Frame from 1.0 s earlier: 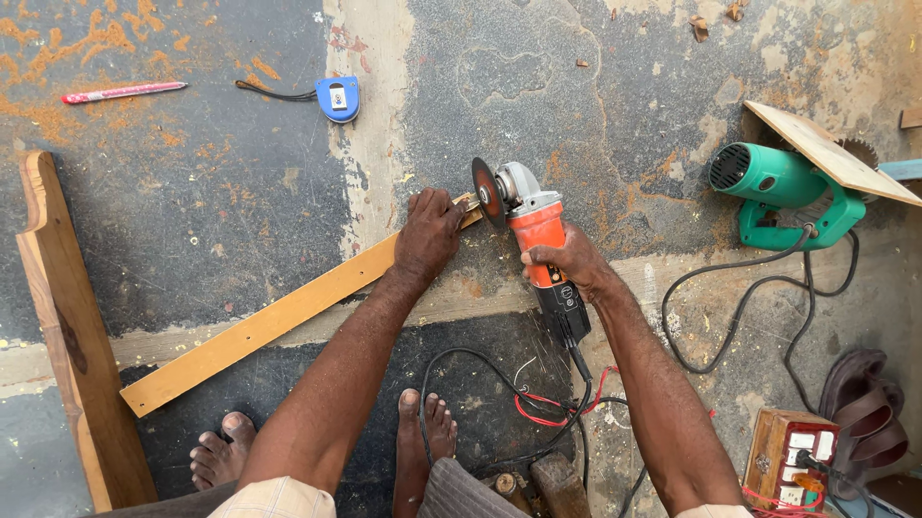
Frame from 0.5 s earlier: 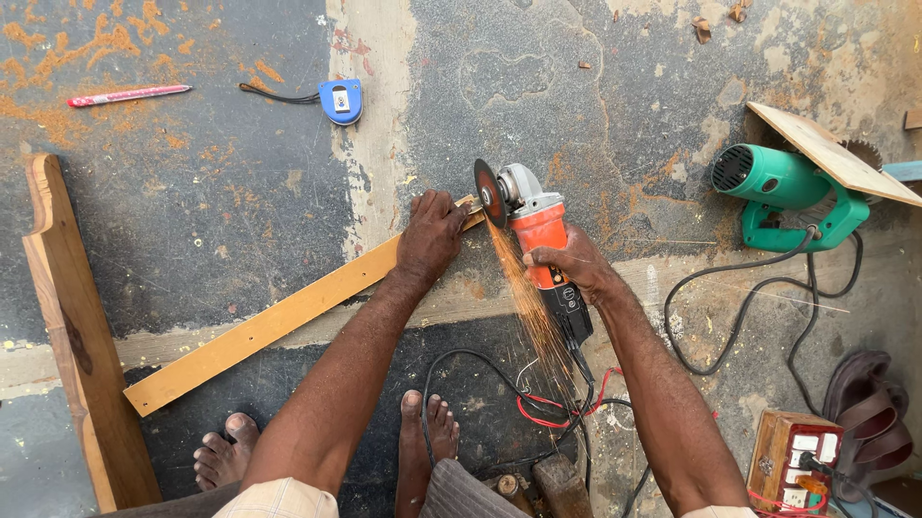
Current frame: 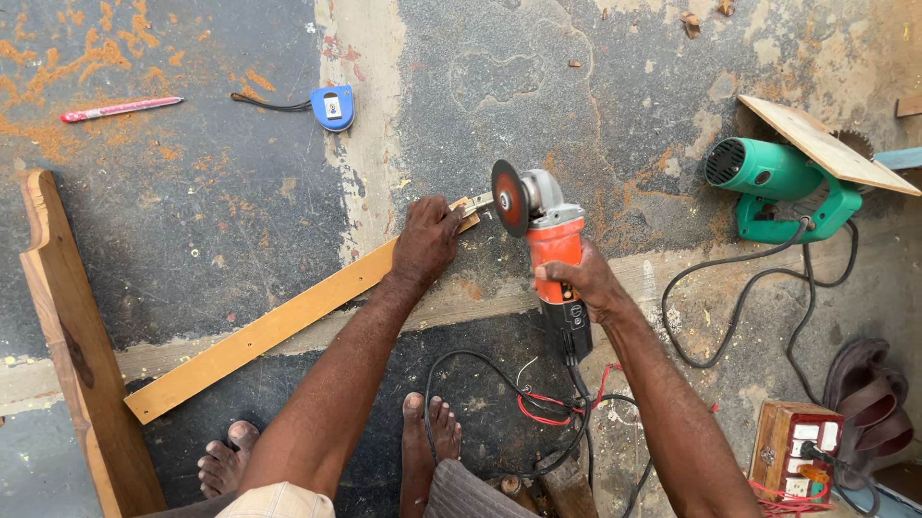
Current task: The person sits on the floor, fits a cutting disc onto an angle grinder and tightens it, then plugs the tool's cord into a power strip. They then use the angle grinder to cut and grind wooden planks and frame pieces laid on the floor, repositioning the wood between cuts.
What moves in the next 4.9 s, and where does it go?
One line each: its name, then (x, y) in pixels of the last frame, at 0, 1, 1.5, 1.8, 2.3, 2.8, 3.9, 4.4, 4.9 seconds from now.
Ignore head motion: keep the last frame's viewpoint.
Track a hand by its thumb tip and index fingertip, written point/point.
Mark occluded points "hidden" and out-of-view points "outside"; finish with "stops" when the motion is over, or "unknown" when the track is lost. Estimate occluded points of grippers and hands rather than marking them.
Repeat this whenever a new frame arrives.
orange angle grinder: (556, 256) (534, 254) (536, 252) (534, 249) (570, 262) (587, 314) (602, 306) stops
brass hinge: (462, 207) (461, 208) (462, 207) (461, 208) (462, 208) (484, 245) (398, 218) stops
left hand: (456, 222)/(463, 208) (456, 220)/(461, 210) (458, 216)/(464, 207) (456, 217)/(463, 207) (457, 216)/(457, 207) (478, 258)/(482, 247) (545, 423)/(556, 355) (544, 417)/(548, 348) (576, 398)/(535, 332)
right hand: (543, 270)/(541, 249) (522, 272)/(526, 249) (520, 269)/(524, 244) (521, 267)/(526, 245) (560, 276)/(549, 257) (590, 332)/(562, 289) (604, 313)/(585, 287) (598, 308)/(580, 287) (607, 319)/(578, 281)

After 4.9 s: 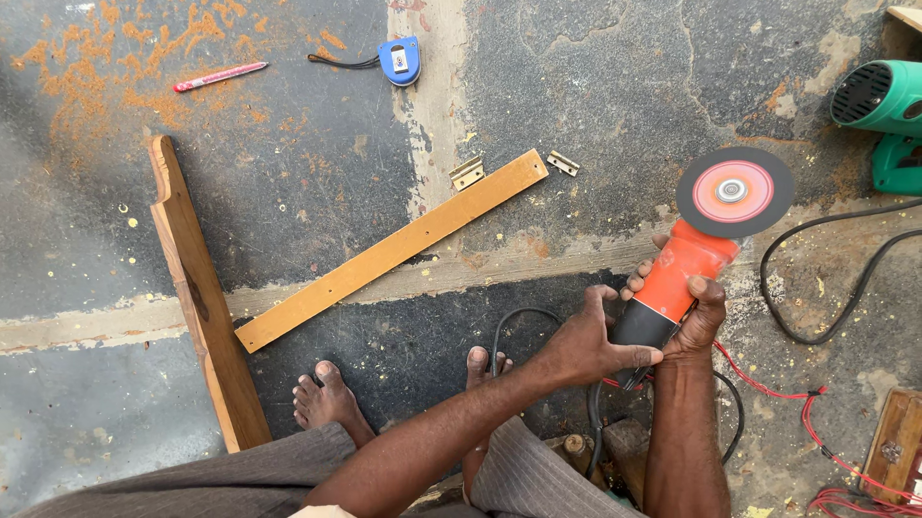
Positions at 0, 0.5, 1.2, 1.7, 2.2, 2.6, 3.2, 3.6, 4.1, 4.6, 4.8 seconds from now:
orange angle grinder: (686, 268) (683, 214) (707, 214) (722, 216) stops
brass hinge: (467, 173) (492, 189) (548, 224) (595, 263) (593, 270) (599, 251) (575, 256) (497, 231) (467, 221) stops
wooden-handled hammer: (578, 452) (578, 452) (578, 452) (578, 452) (578, 452) (578, 452) (578, 452) (578, 452) (578, 452) (578, 452) (565, 495)
left hand: (654, 362)/(610, 293) (525, 197)/(498, 171) (535, 228)/(531, 224) (576, 268)/(573, 264) (576, 258)/(575, 266) (582, 266)/(573, 260) (556, 257)/(556, 257) (464, 223)/(466, 230) (444, 170)/(437, 163) (323, 176)/(315, 172) (318, 177)/(308, 174)
right hand: (696, 279)/(663, 238) (651, 232)/(683, 202) (681, 233)/(730, 214) (602, 280)/(590, 266) (606, 283)/(589, 273) (603, 272)/(606, 263) (594, 263)/(575, 258) (505, 239)/(505, 230) (528, 293)/(525, 271) (461, 515)/outside (466, 515)/outside

